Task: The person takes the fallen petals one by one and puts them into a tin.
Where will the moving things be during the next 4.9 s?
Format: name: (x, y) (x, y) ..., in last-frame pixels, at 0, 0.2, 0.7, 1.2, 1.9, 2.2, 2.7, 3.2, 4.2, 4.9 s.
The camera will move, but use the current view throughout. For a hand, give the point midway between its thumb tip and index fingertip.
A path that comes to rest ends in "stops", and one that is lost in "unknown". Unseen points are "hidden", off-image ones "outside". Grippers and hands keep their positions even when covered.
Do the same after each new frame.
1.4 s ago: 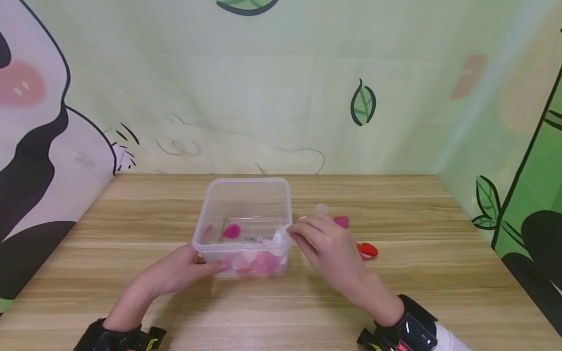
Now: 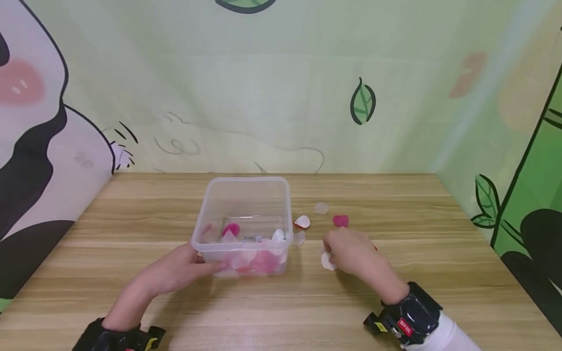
cream white petal: (328, 261) (327, 261) (325, 257) (311, 232) (291, 222) (284, 228) (247, 259) stops
translucent pale petal: hidden hidden hidden (329, 254) hidden hidden hidden hidden (312, 232) (299, 220)
right hand: (326, 249) (326, 249) (324, 245) (309, 226) (294, 222) (288, 228) (293, 223) (318, 246) (310, 233) (299, 222)

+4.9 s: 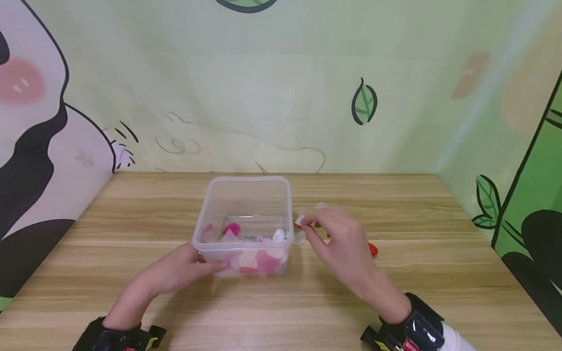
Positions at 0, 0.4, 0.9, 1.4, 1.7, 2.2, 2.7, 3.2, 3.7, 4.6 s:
translucent pale petal: (299, 220) (290, 233) (285, 234) (273, 242) (273, 242) (273, 242) (273, 242) (273, 242) (273, 242) hidden
translucent pale petal: (299, 238) (299, 238) (299, 238) (299, 238) (298, 238) (305, 241) (304, 234) (304, 228) (303, 221) (283, 228)
right hand: (299, 222) (290, 230) (287, 230) (300, 226) (302, 236) (307, 251) (319, 254) (316, 250) (303, 223) (286, 228)

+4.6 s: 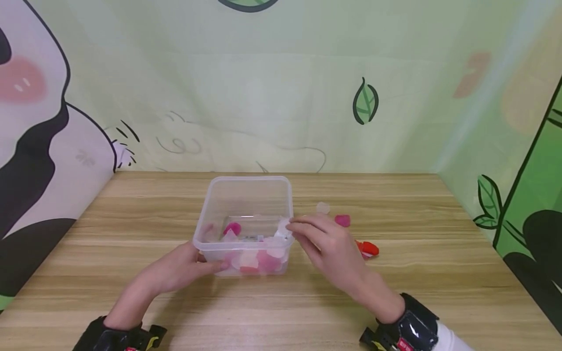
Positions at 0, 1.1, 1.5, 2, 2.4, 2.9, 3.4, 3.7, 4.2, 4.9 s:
translucent pale petal: (284, 227) (272, 239) (272, 239) (272, 239) (272, 239) (272, 239) (272, 239) (272, 239) hidden hidden
translucent pale pink petal: hidden hidden hidden hidden hidden (355, 239) (332, 212) (312, 216) (288, 233) (275, 241)
orange-red petal: hidden (358, 249) (358, 248) (356, 248) (354, 244) (352, 261) stops
translucent whitish petal: hidden (345, 248) (345, 248) (344, 246) (342, 243) (335, 257) stops
bright pink petal: hidden hidden hidden (361, 255) (361, 252) (359, 266) stops
right hand: (287, 228) (346, 234) (362, 241) (362, 243) (361, 240) (354, 230) (332, 211) (314, 213) (293, 225) (331, 233)

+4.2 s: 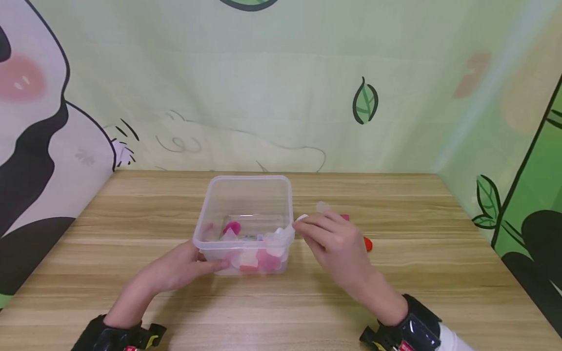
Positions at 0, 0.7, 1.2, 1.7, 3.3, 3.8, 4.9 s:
translucent pale pink petal: (287, 232) (274, 240) (274, 240) (274, 240) (274, 240) (274, 240) hidden
orange-red petal: (351, 260) (351, 260) (351, 260) (350, 260) hidden (317, 211) (280, 242)
right hand: (292, 224) (330, 232) (350, 243) (344, 249) unknown

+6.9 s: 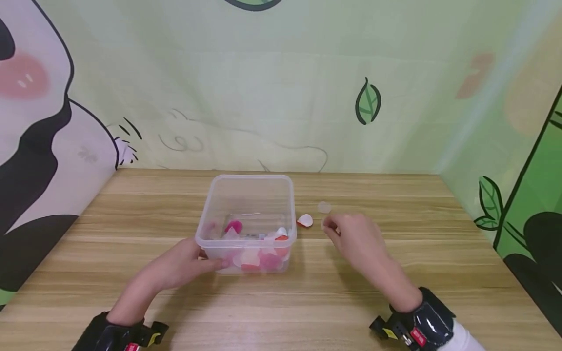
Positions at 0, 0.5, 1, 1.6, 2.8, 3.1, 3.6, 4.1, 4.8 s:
translucent whitish petal: (325, 224) (298, 223) (278, 227) (272, 239) hidden hidden hidden hidden hidden
bright pink petal: hidden hidden hidden hidden (340, 239) (340, 240) (318, 216) (290, 220) (280, 238)
right hand: (318, 224) (297, 220) (285, 225) (318, 215) (336, 241) (334, 241) (311, 217) (293, 223) (300, 215)

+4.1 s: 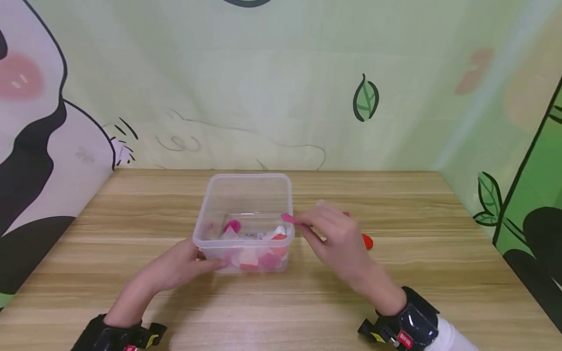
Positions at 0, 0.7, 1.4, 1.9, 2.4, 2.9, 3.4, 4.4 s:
bright pink petal: (288, 218) (278, 237) stops
red petal: (367, 242) (367, 242) (367, 242) (362, 241) (363, 246) (342, 221) (309, 211) (286, 234)
right hand: (291, 221) (298, 213) (346, 219) (354, 232) (354, 234) (339, 219) (311, 212) (304, 211)

